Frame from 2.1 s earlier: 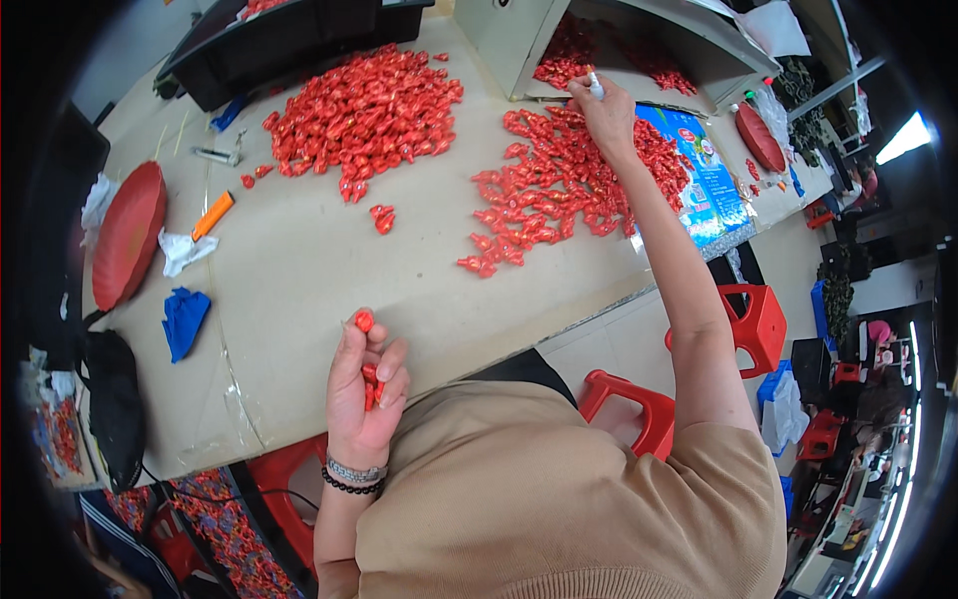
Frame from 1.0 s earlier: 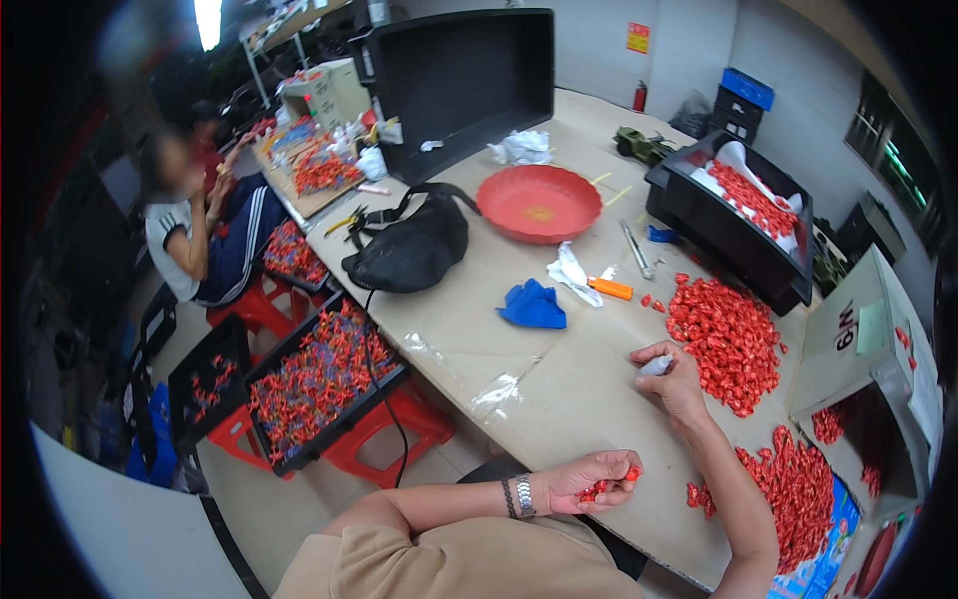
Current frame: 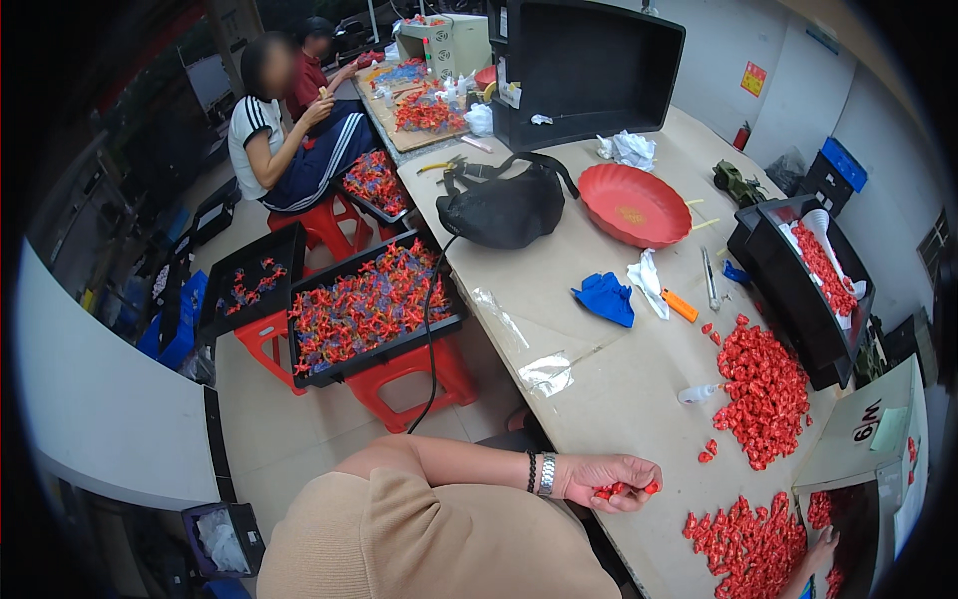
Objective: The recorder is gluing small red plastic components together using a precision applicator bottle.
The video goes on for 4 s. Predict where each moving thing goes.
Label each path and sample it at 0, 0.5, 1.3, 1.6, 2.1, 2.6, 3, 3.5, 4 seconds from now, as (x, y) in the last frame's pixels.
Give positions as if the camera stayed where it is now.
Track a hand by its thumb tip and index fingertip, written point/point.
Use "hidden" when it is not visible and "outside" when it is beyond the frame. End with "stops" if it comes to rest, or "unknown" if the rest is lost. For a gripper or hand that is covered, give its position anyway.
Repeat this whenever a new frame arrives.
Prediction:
small round red plastic part: (651, 488) (648, 485) (648, 487) (647, 487) (648, 489) (636, 487) (620, 478) hidden hidden
left hand: (652, 471)/(648, 489) (649, 472)/(646, 489) (650, 473)/(647, 489) (650, 474)/(647, 490) (652, 475)/(649, 491) (637, 476)/(634, 490) (624, 464)/(623, 476) (616, 448)/(625, 459) (622, 449)/(626, 458)
right hand: (827, 532)/(836, 523) (825, 494)/(834, 484) (798, 394)/(805, 381) (790, 352)/(795, 339) (769, 284)/(771, 270) (823, 364)/(829, 353) (838, 480)/(849, 479) (845, 471)/(855, 479) (843, 479)/(844, 483)

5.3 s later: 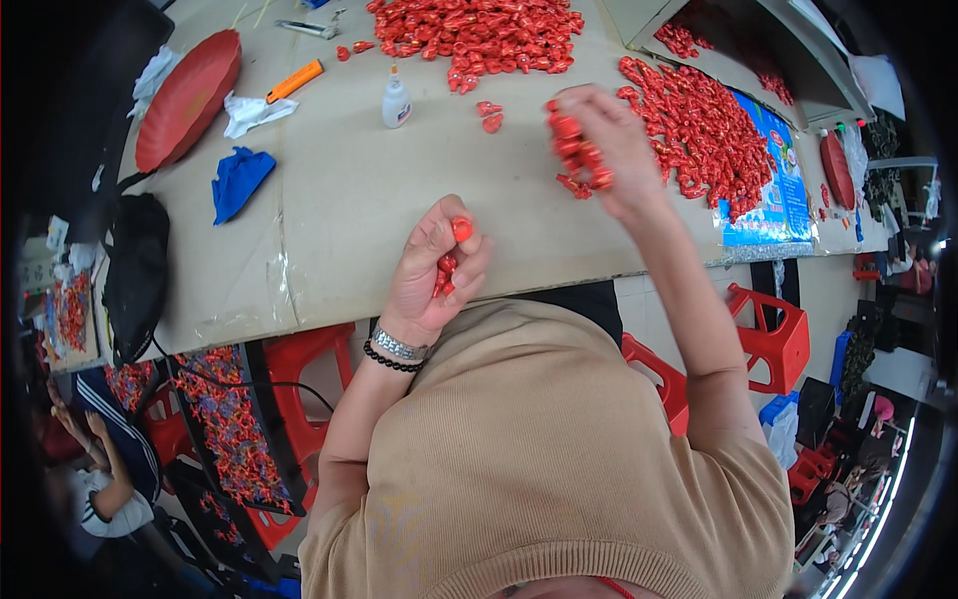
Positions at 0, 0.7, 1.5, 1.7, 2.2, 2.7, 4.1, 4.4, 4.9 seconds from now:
small round red plastic part: (463, 229) (446, 221) (434, 230) (430, 233) (419, 236) (416, 234) (419, 237) stops
handful of chunky red plastic parts: (576, 145) (456, 164) (477, 172) stops
pile of pointed red and gold plastic parts: (696, 132) (696, 132) (696, 132) (696, 132) (696, 132) (696, 132) (682, 118) (680, 116) (728, 126)
left hand: (437, 219)/(458, 223) (417, 213)/(444, 217) (409, 225)/(436, 222) (404, 227)/(430, 224) stops
right hand: (568, 97)/(557, 105) (446, 160)/(454, 147) (548, 110)/(536, 97) (558, 112)/(557, 91) (595, 119)/(586, 92) (618, 137)/(611, 122) (726, 159)/(760, 141) (743, 149)/(765, 130) (622, 77)/(627, 52)

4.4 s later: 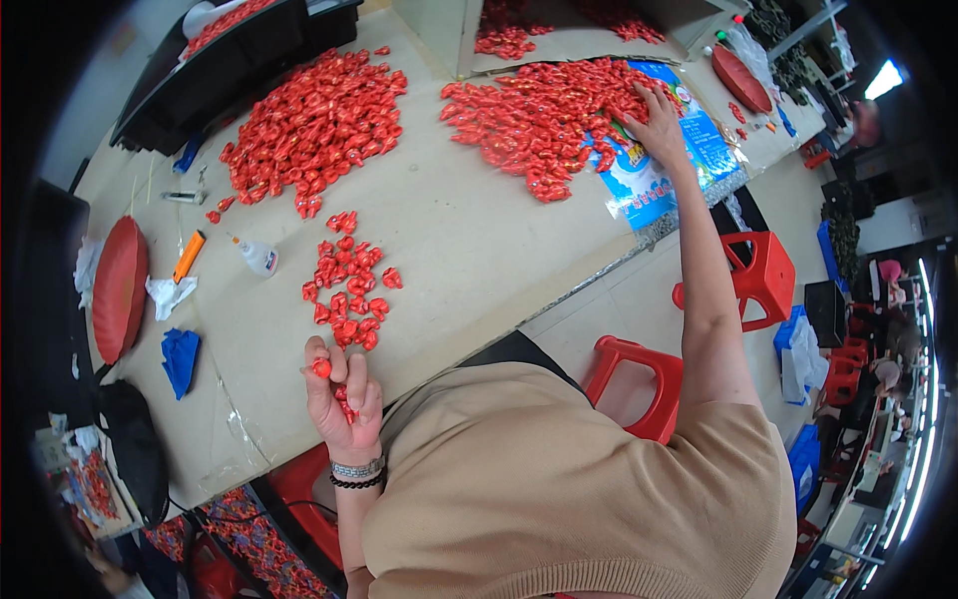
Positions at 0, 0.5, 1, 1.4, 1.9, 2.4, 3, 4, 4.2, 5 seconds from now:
small white glue bottle with orange nozzle: (259, 258) (259, 258) (259, 258) (259, 258) (259, 258) (259, 258) (292, 229) (415, 259) (429, 273) (423, 321)
small bunch of red plastic parts: (346, 404) (346, 401) (345, 404) (345, 404) (345, 401) (348, 402) (350, 406) (366, 412) (374, 410) (389, 410)
small round red plastic part: (322, 368) (326, 366) (326, 370) (326, 372) (330, 365) (334, 357) (320, 351) (348, 348) (358, 345) (371, 345)
pile of pointed red and gold plastic parts: (551, 114) (584, 106) (586, 109) (600, 111) (586, 109) (570, 125) stops
chunky red plastic part: (392, 279) (392, 279) (392, 279) (392, 279) (392, 279) (392, 279) (392, 279) (395, 269) (386, 288) (375, 341)
left hand: (299, 367)/(320, 355) (304, 366)/(323, 356) (304, 371)/(323, 360) (304, 372)/(323, 362) (305, 369)/(328, 356) (311, 363)/(332, 353) (302, 357)/(329, 346) (328, 358)/(347, 348) (339, 354)/(357, 345) (361, 352)/(370, 346)
right hand: (624, 115)/(638, 83) (454, 118)/(450, 89) (468, 126)/(463, 105) (493, 114)/(485, 96) (512, 168)/(492, 127) (289, 240)/(260, 200) (309, 247)/(285, 223) (401, 275)/(410, 246) (397, 296)/(395, 270) (388, 342)/(386, 321)

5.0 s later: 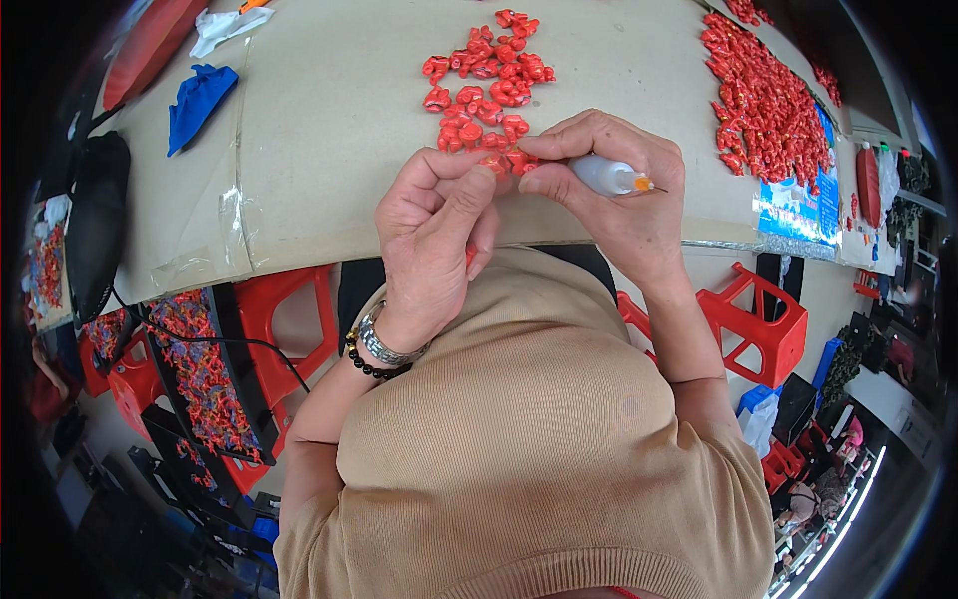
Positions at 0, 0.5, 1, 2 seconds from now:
small white glue bottle with orange nozzle: (608, 175) (605, 184) (606, 200) (608, 187)
small round red plastic part: (493, 166) (497, 170) (507, 182) (498, 173)
chunky red plastic part: (522, 162) (521, 171) (523, 187) (522, 171)
left hand: (476, 167)/(488, 166) (483, 171)/(486, 173) (501, 187)/(497, 185) (483, 165)/(490, 179)
right hand: (522, 174)/(540, 148) (520, 182)/(535, 158) (523, 200)/(529, 174) (526, 189)/(534, 160)

